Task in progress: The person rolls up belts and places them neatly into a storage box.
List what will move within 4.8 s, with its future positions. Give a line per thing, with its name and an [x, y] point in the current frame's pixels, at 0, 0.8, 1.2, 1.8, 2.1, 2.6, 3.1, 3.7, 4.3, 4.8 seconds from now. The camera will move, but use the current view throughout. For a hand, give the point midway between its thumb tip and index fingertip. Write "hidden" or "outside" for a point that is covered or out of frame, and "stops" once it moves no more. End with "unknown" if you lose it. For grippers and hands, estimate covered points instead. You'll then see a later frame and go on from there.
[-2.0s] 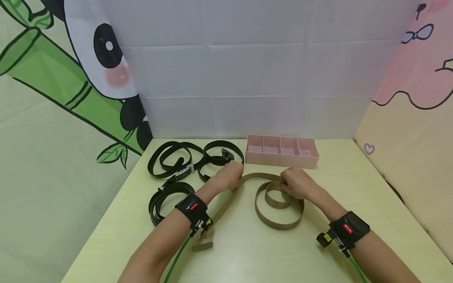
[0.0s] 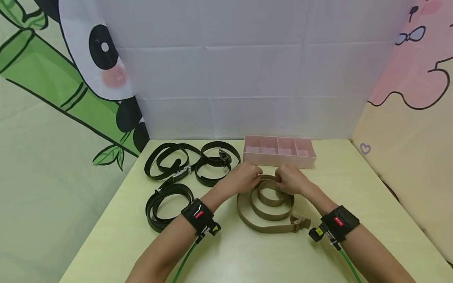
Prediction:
tan fabric belt: [270, 204] [262, 205] [262, 205] [265, 210] [258, 208] [257, 211] [256, 212] [255, 214] [247, 214] [247, 211]
left hand: [253, 180] [212, 198] [235, 185] [249, 182] [231, 185] [228, 193] [234, 198] [251, 186] [241, 184] [236, 186]
right hand: [271, 183] [279, 183] [269, 185] [265, 187] [267, 185] [267, 184] [263, 183] [258, 184] [254, 261] [274, 214]

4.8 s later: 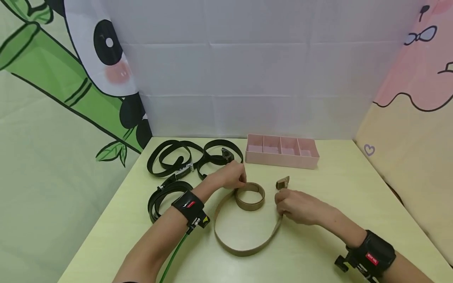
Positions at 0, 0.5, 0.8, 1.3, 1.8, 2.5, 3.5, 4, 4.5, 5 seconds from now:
tan fabric belt: [249, 211] [254, 211] [259, 210] [264, 213] [266, 210] [271, 209] [272, 214] [272, 216] [272, 215] [269, 199]
left hand: [238, 185] [236, 189] [237, 191] [246, 199] [246, 199] [251, 200] [256, 202] [256, 199] [248, 191] [225, 188]
right hand: [276, 214] [285, 188] [283, 187] [277, 184] [287, 191] [287, 180] [267, 190] [260, 200] [260, 200] [271, 189]

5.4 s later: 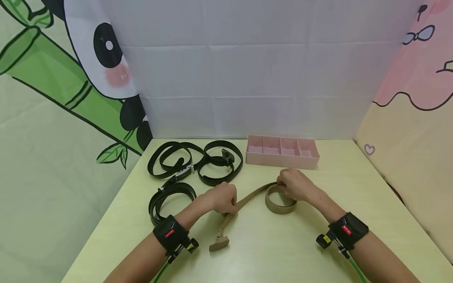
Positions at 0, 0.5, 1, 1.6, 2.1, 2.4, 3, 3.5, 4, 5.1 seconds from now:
tan fabric belt: [270, 203] [269, 201] [269, 204] [268, 206] [269, 204] [268, 204] [262, 205] [253, 194] [251, 197] [257, 199]
left hand: [225, 208] [251, 182] [249, 193] [250, 197] [250, 198] [250, 198] [247, 191] [234, 186] [232, 189] [232, 193]
right hand: [271, 189] [268, 190] [269, 188] [265, 186] [261, 182] [261, 186] [257, 185] [232, 230] [259, 219] [277, 195]

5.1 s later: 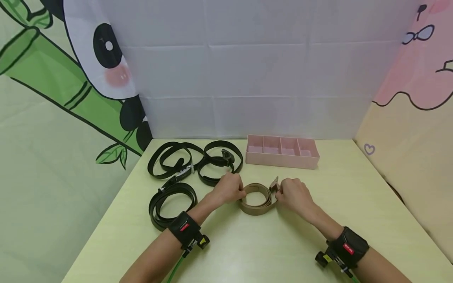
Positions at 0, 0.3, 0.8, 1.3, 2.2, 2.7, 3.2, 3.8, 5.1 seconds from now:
tan fabric belt: [257, 199] [258, 200] [259, 201] [262, 202] [264, 201] [261, 195] [259, 172] [262, 130] [254, 143]
left hand: [232, 193] [234, 195] [235, 196] [240, 196] [243, 187] [250, 177] [250, 162] [252, 131] [245, 146]
right hand: [278, 195] [271, 189] [269, 184] [252, 182] [255, 185] [252, 180] [261, 164] [255, 137] [250, 153]

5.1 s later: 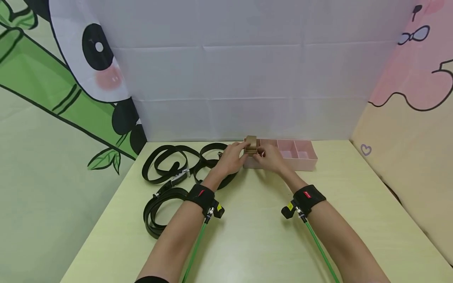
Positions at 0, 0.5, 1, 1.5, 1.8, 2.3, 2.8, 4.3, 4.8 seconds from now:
black leather belt with dark buckle: [165, 209] [165, 209] [168, 216] [211, 225] [239, 229] [249, 210] [251, 209] [261, 207] [263, 203]
left hand: [242, 148] [206, 167] [153, 195] [183, 214] [208, 223] [229, 190] [234, 190] [228, 188] [207, 191]
right hand: [247, 156] [229, 176] [179, 221] [224, 225] [252, 226] [259, 220] [259, 218] [268, 192] [289, 191]

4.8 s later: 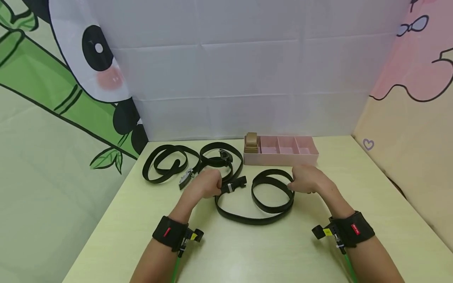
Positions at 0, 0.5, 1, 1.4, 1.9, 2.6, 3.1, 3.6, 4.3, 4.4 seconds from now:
black leather belt with dark buckle: [262, 197] [261, 201] [256, 203] [250, 210] [245, 212] [243, 215] [243, 214] [264, 210] [268, 207] [268, 207]
left hand: [207, 188] [232, 189] [229, 196] [234, 191] [235, 189] [248, 200] [245, 201] [234, 196] [234, 192] [234, 192]
right hand: [289, 186] [283, 187] [272, 192] [263, 184] [260, 194] [255, 200] [258, 194] [288, 189] [296, 188] unknown

